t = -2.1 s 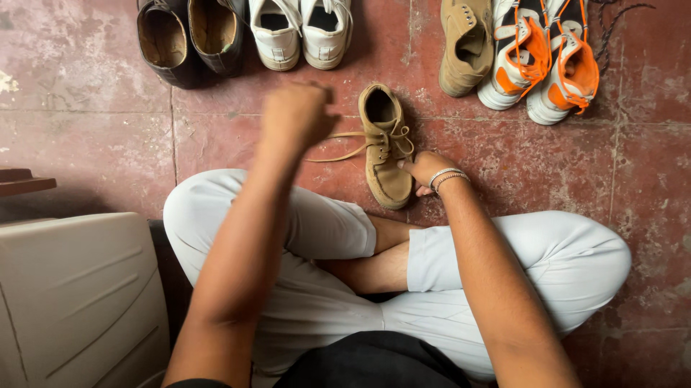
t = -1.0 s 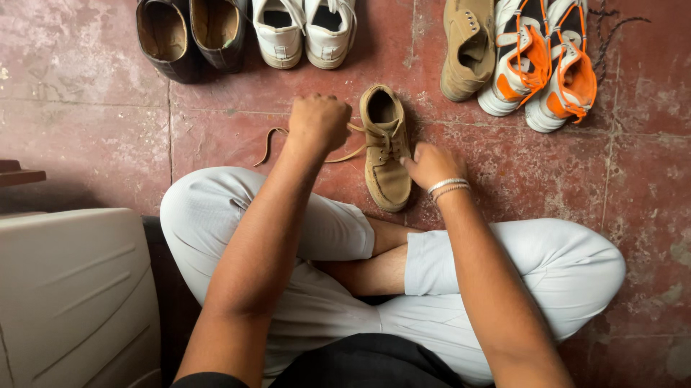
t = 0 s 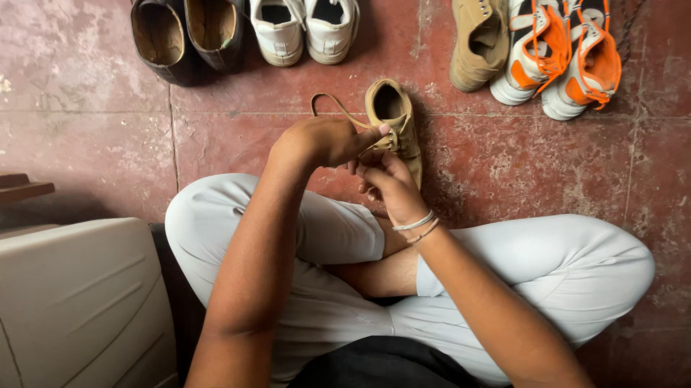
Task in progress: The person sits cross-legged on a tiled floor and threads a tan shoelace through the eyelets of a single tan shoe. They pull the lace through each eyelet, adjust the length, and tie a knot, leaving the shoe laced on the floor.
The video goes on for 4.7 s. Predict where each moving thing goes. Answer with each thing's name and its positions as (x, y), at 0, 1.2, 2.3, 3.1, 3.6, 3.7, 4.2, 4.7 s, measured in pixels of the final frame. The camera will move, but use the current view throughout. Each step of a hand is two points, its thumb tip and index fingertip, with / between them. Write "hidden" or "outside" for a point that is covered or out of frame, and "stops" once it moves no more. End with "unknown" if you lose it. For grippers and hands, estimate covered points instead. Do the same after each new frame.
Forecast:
tan suede shoe: (395, 131) (395, 131) (405, 149) (404, 153) stops
tan shoelace: (373, 135) (412, 148) (406, 135) (411, 137) (415, 135) stops
left hand: (386, 131)/(347, 169) (422, 127)/(405, 158) (416, 136)/(414, 130) (411, 137)/(404, 127) (408, 138)/(412, 134) (408, 138)/(412, 133) (412, 140)/(410, 130) (408, 135)/(404, 127)
right hand: (363, 167)/(362, 164) (411, 168)/(419, 158) (425, 129)/(422, 135) stops

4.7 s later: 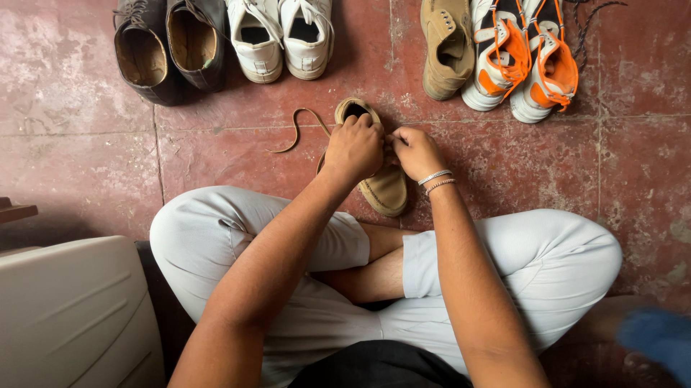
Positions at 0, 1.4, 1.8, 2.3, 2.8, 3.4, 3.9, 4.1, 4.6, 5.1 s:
tan suede shoe: (378, 162) (364, 156) (371, 157) (371, 157) (364, 148) (367, 150) stops
tan shoelace: (388, 143) (372, 148) (379, 141) (378, 144) (366, 143) (368, 145) (365, 142) (368, 141) (381, 135) (399, 144)
left hand: (378, 141)/(374, 134) (351, 139)/(354, 135) (348, 136)/(357, 131) (351, 137)/(359, 132) (339, 135)/(343, 130) (343, 134)/(342, 133) (347, 135)/(336, 137) (363, 133)/(348, 139) (384, 170)/(364, 165) (405, 186)/(406, 169)
right hand: (391, 138)/(390, 144) (384, 151)/(387, 133) (399, 130)/(407, 131) (393, 141)/(395, 132) (393, 140)/(403, 141) (399, 142)/(410, 142) (408, 138)/(420, 147) (407, 137)/(411, 149) (426, 135)/(417, 146) (423, 166)/(410, 166)

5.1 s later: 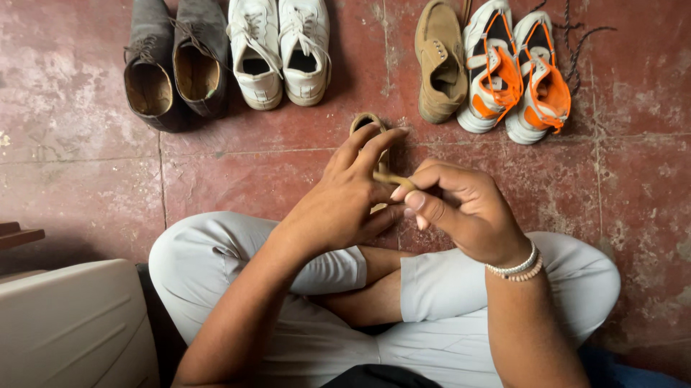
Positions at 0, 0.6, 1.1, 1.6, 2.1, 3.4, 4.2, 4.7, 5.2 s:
tan shoelace: (391, 179) (366, 166) (366, 169) (368, 173) (370, 169) (372, 168) stops
left hand: (398, 219)/(399, 202) (390, 177)/(385, 170) (363, 145)/(355, 140) (312, 161)/(298, 150) (357, 170)/(358, 162) (365, 162)/(369, 159) (370, 161)/(364, 158) (371, 161)/(365, 158) (367, 156)/(362, 155)
right hand: (414, 201)/(403, 200) (391, 180)/(383, 164) (443, 194)/(432, 183) (458, 177)/(468, 167) (383, 183)/(391, 174) (379, 163)/(375, 160) (390, 159)/(388, 155) (380, 174)/(389, 167) (409, 172)/(421, 188)

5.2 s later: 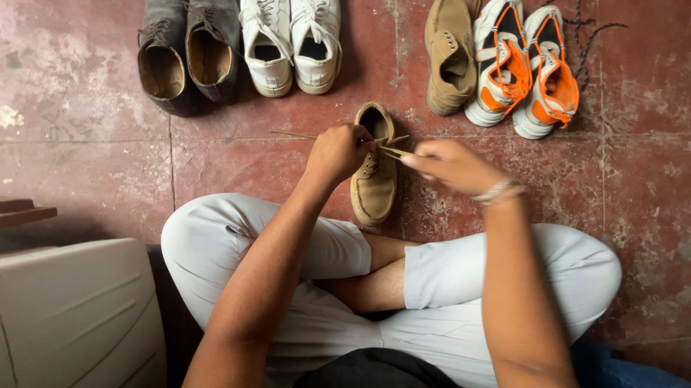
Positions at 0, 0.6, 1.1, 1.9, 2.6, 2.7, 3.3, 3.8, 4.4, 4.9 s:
tan shoelace: (381, 151) (377, 156) (377, 154) (372, 157) (378, 158) (379, 156) (387, 148) (390, 149) (374, 165) (377, 158)
left hand: (373, 142)/(368, 142) (374, 144)/(368, 141) (356, 147)/(347, 144) (343, 159)/(345, 155) (366, 165)/(356, 163) (372, 160)/(358, 158) (385, 125)/(373, 143) (391, 136)/(394, 132) (357, 160)/(344, 147) (354, 153)/(348, 140)
right hand: (414, 158)/(425, 174) (392, 165)/(400, 150) (410, 158)/(416, 162) (391, 163)/(398, 150) (409, 170)/(406, 158) (414, 164)/(409, 157) (457, 129)/(446, 121) (457, 141)/(451, 110) (401, 167)/(408, 148) (400, 174)/(402, 169)

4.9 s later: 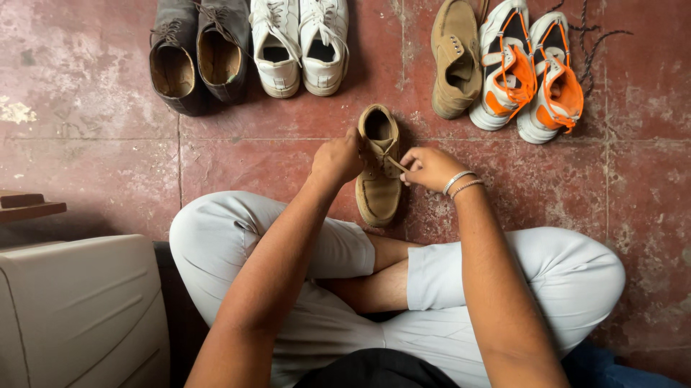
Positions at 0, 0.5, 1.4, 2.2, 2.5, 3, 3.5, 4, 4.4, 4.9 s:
tan shoelace: (381, 161) (387, 163) (394, 149) (399, 146) (402, 140) (401, 152) (394, 154) (395, 145) (395, 148) (375, 149)
left hand: (359, 155)/(353, 143) (366, 166)/(356, 161) (397, 146)/(398, 144) (399, 147)/(396, 137) (406, 147)/(397, 132) (386, 150)/(403, 132) (386, 151)/(383, 156) (384, 142)/(386, 142) (376, 147)/(377, 144) (348, 132)/(338, 105)
right hand: (404, 177)/(406, 172) (423, 187)/(432, 199) (412, 137)/(404, 128) (409, 136)/(407, 136) (415, 128)/(415, 127) (411, 139)/(403, 144) (400, 173)/(403, 169) (408, 152)/(405, 156) (410, 155)/(407, 159) (433, 163)/(437, 148)

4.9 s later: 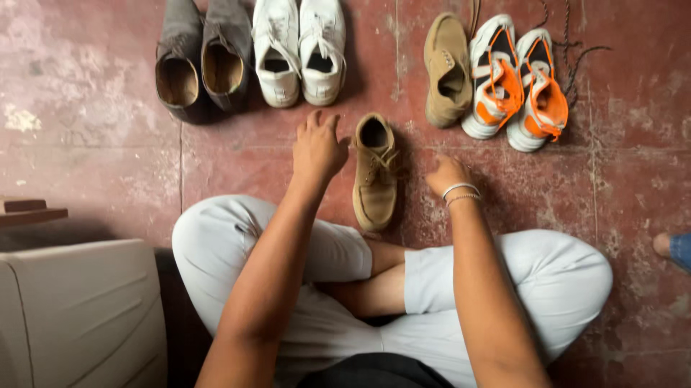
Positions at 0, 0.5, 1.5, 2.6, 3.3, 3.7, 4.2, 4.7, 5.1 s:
tan suede shoe: (375, 172) (372, 163) (405, 140) (362, 48) stops
tan suede shoe: (447, 70) (447, 70) (447, 70) (443, 58) (408, 144) (398, 148) (386, 155) stops
tan shoelace: (475, 17) (475, 17) (475, 17) (475, 17) (475, 17) (475, 17) (475, 17) (471, 2) (468, 3)
left hand: (346, 137)/(336, 111) (347, 90)/(335, 68) (295, 63)/(299, 55) (326, 73)/(332, 70) (346, 101)/(349, 102) (359, 116)/(360, 117) (370, 170)/(357, 139) (371, 172)/(363, 137) (376, 175)/(368, 156)
right hand: (431, 166)/(434, 152) (374, 146)/(379, 128) (428, 155)/(422, 157) (424, 107)/(441, 89) (424, 146)/(442, 148) (413, 139)/(418, 121) (401, 126)/(404, 117) (454, 116)/(457, 99) (447, 115)/(452, 106)

